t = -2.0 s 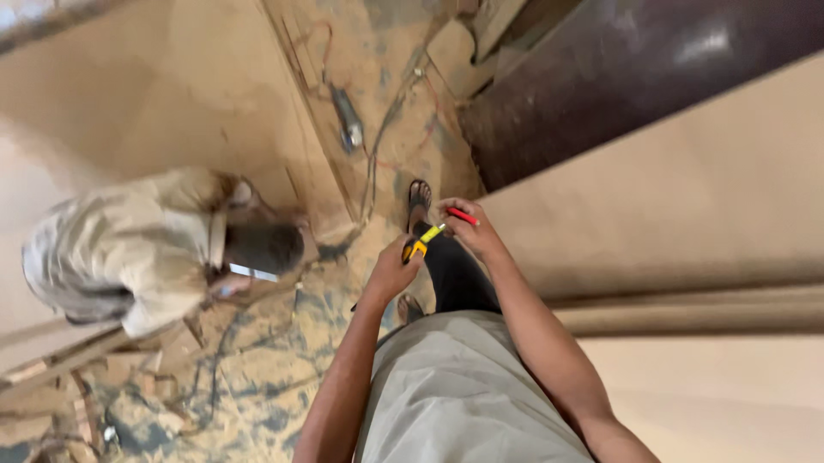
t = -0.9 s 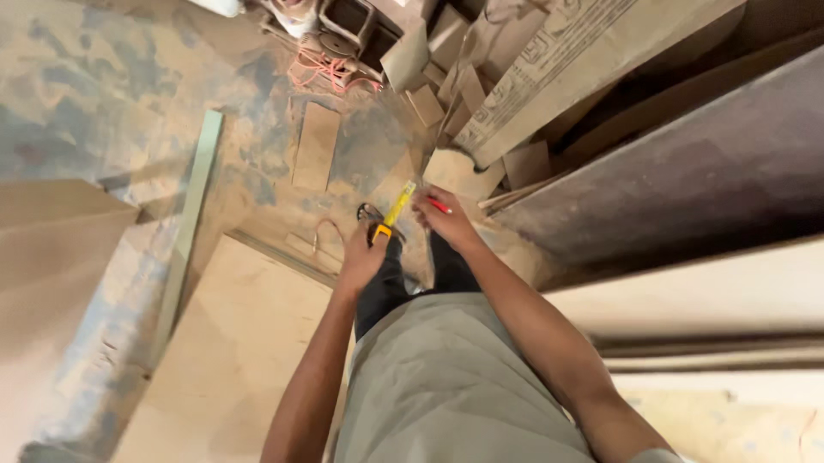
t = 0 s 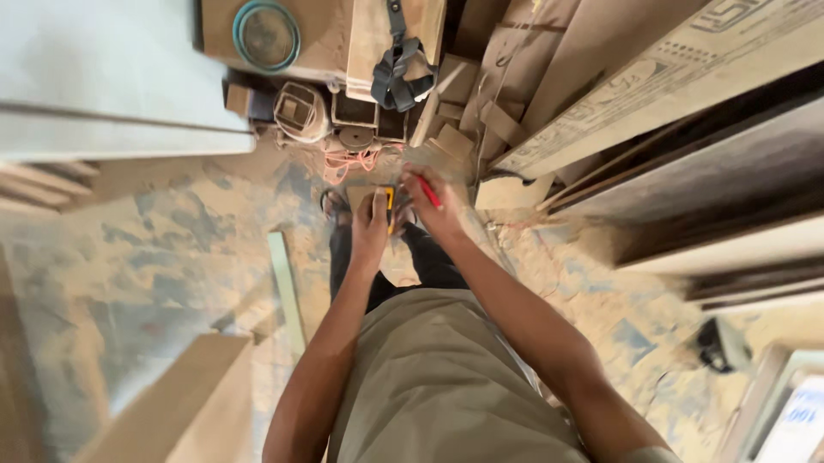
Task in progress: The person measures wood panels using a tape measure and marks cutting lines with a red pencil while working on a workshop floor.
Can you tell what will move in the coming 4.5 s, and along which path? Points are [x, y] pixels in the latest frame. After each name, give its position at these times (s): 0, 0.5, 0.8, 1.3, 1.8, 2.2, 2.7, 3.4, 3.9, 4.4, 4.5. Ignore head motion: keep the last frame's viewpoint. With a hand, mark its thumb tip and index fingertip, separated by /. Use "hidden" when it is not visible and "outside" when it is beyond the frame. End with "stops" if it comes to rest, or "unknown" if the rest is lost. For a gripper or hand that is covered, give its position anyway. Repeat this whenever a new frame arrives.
yellow tape measure: [385, 201] [471, 153] [484, 165] [483, 153] [482, 154] [479, 155] [470, 164] [471, 122] [492, 157] [515, 132] [530, 132]
red pencil: [430, 194] [488, 179] [501, 177] [492, 159] [490, 161] [486, 162] [478, 170] [482, 132] [500, 167] [524, 143] [538, 143]
small wood offcut panel: [496, 87] [496, 87] [496, 87] [517, 45] [508, 47] [510, 45] [520, 61] stops
left hand: [382, 194]/[392, 197] [449, 135]/[453, 138] [476, 56]/[473, 53] [487, 48]/[491, 36] [447, 48]/[448, 31] [453, 55]/[449, 25] [481, 79]/[484, 76] [445, 116]/[447, 117] [364, 45]/[367, 42] [464, 119]/[465, 122] [496, 121]/[496, 124]
right hand: [409, 182]/[405, 176] [478, 155]/[475, 147] [491, 164]/[487, 157] [482, 154]/[488, 141] [481, 157]/[488, 143] [478, 158]/[485, 143] [469, 169]/[475, 154] [467, 122]/[477, 109] [489, 160]/[491, 141] [515, 129]/[520, 116] [530, 131]/[538, 116]

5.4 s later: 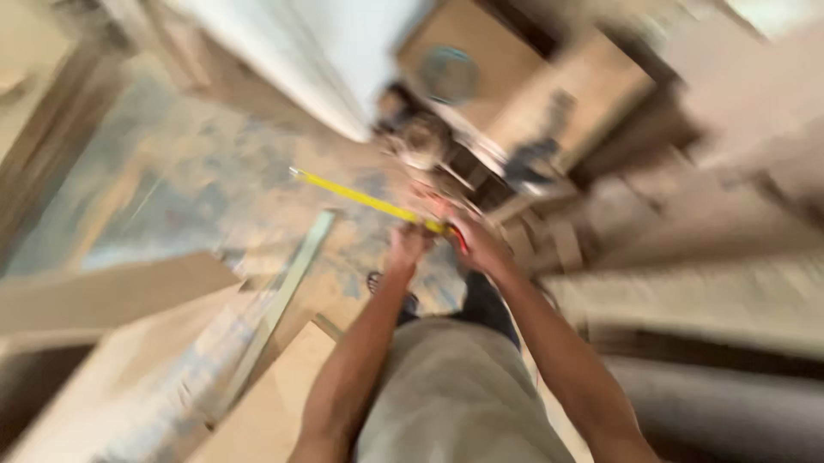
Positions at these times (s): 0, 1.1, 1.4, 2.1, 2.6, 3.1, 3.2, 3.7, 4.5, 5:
yellow tape measure: [451, 231] [157, 120] [94, 92] [136, 131] [141, 140] [126, 147] [123, 149] [163, 152] [220, 110] [292, 143]
red pencil: [460, 239] [162, 114] [78, 71] [239, 14] [224, 26] [242, 56] [251, 69] [269, 82] [236, 115] [295, 141]
tan MDF board: hidden [193, 14] [193, 14] [226, 24] [216, 34] [223, 54] [230, 58] [243, 81] stops
left hand: [421, 223]/[427, 223] [129, 142]/[149, 144] [98, 85]/[119, 86] [129, 122]/[147, 125] [138, 130]/[154, 134] [124, 136]/[140, 142] [122, 137]/[138, 143] [161, 141]/[168, 143] [179, 87]/[181, 83] [207, 91]/[211, 89]
right hand: [449, 239]/[444, 224] [146, 121]/[156, 113] [59, 66]/[77, 70] [228, 4]/outside [220, 26]/[223, 20] [236, 57]/[242, 52] [245, 70]/[250, 68] [266, 88]/[267, 81] [230, 118]/[237, 113] [287, 138]/[294, 146]

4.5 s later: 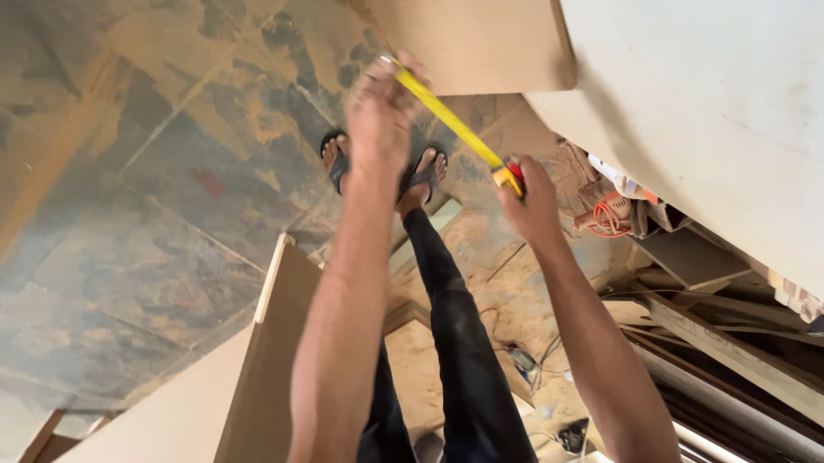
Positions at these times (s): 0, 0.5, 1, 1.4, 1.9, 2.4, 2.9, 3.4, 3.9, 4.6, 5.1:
yellow tape measure: [510, 180] [548, 198] [545, 103] [563, 99] [562, 115] [427, 223] [153, 216] hidden hidden hidden hidden
red pencil: [518, 175] [558, 200] [562, 129] [581, 121] [580, 133] [447, 227] [195, 201] hidden hidden hidden hidden
left hand: [390, 66]/[402, 62] [417, 56]/[407, 36] [417, 171]/[421, 168] [404, 189]/[412, 187] [386, 185]/[394, 182] [393, 204]/[402, 195] [49, 212]/[128, 160] unknown
right hand: [504, 180]/[513, 164] [544, 188]/[544, 199] [544, 93]/[538, 119] [561, 87]/[560, 113] [559, 104]/[563, 123] [425, 226]/[433, 224] [146, 237]/[186, 206] unknown

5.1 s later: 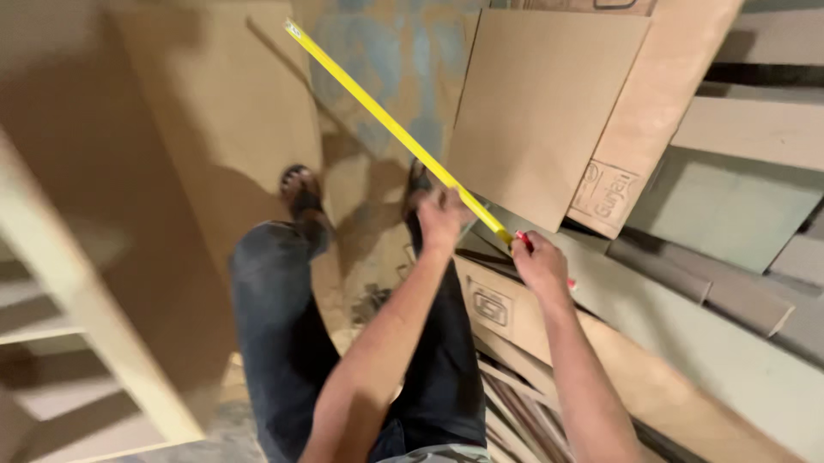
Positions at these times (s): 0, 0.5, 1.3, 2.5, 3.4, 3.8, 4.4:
yellow tape measure: [519, 246] [522, 221] [522, 233] [541, 237] [641, 160] [648, 158] [647, 156]
red pencil: [543, 258] [529, 224] [528, 238] [548, 243] [658, 153] [668, 151] [666, 149]
left hand: [453, 184]/[459, 187] [477, 187]/[472, 175] [501, 213]/[501, 199] [500, 207]/[497, 194] [494, 199]/[485, 187] stops
right hand: [516, 237]/[521, 236] [526, 211]/[520, 223] [527, 224]/[521, 234] [546, 229]/[541, 241] [634, 158]/[667, 160] [643, 156]/[675, 160] [644, 154]/[674, 160]

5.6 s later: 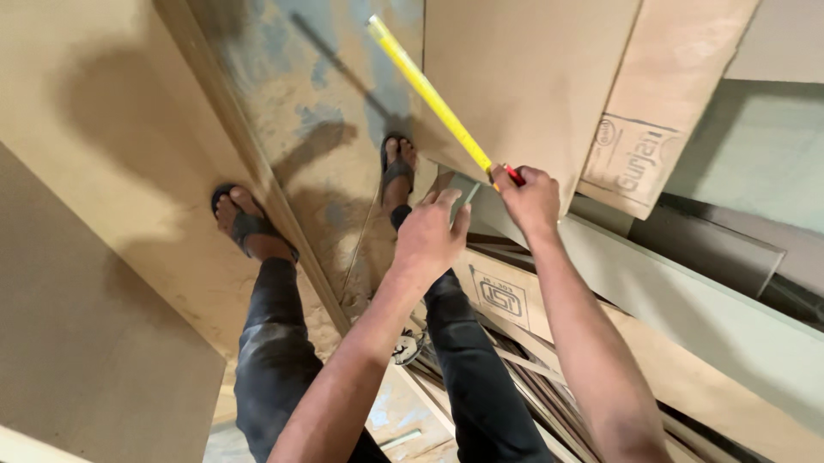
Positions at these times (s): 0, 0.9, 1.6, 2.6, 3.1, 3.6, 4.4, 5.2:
yellow tape measure: [505, 179] [700, 127] [651, 94] [655, 88] [655, 89] [654, 87] [656, 87] [640, 92]
red pencil: [518, 179] [744, 121] [719, 83] [717, 74] [713, 76] [711, 76] [696, 73] [690, 84]
left hand: [465, 208]/[454, 191] [481, 209]/[469, 191] [481, 221]/[466, 209] stops
right hand: [494, 169]/[504, 187] [692, 123]/[739, 134] [658, 88]/[685, 94] [667, 84]/[696, 89] [665, 83]/[696, 89] [661, 82]/[698, 89] [657, 84]/[697, 91] [641, 88]/[686, 95]

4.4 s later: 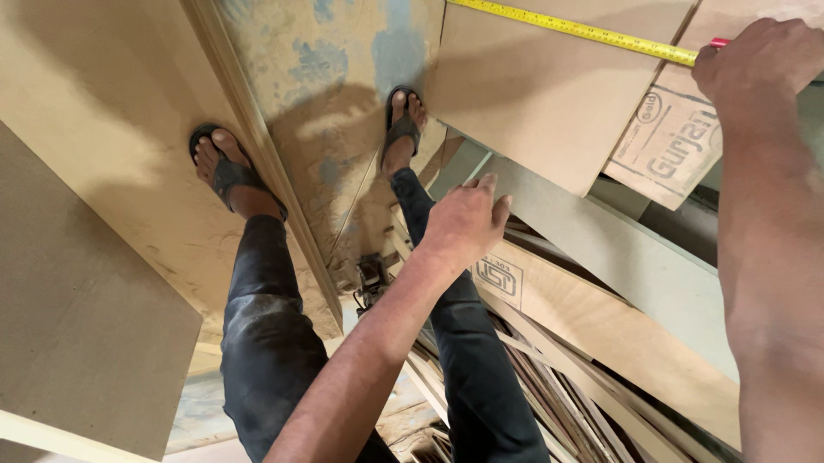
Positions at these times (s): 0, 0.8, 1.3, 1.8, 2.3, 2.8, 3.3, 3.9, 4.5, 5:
yellow tape measure: [712, 62] [695, 65] [474, 147] [462, 178] [462, 171] [435, 156] [417, 158] [402, 142] [154, 305] outside
red pencil: [762, 50] [756, 61] [497, 144] [638, 81] [667, 52] [545, 78] [590, 28] outside [518, 160] outside
wide rectangular MDF panel: [551, 62] [551, 62] [551, 62] [551, 62] [568, 45] [513, 28] outside outside outside outside
left hand: [506, 200]/[488, 182] [505, 196]/[488, 176] [485, 146]/[466, 125] [451, 128]/[453, 128] [473, 130]/[464, 125] [447, 129]/[444, 124] [429, 129]/[425, 123] [418, 115]/[417, 108] [177, 230]/[224, 243] outside
right hand: [714, 58]/[757, 72] [697, 61]/[748, 74] [491, 130]/[482, 140] [627, 80]/[632, 60] [627, 46]/[656, 59] [511, 53]/[531, 66] outside/[563, 20] outside [442, 155]/[445, 148] outside

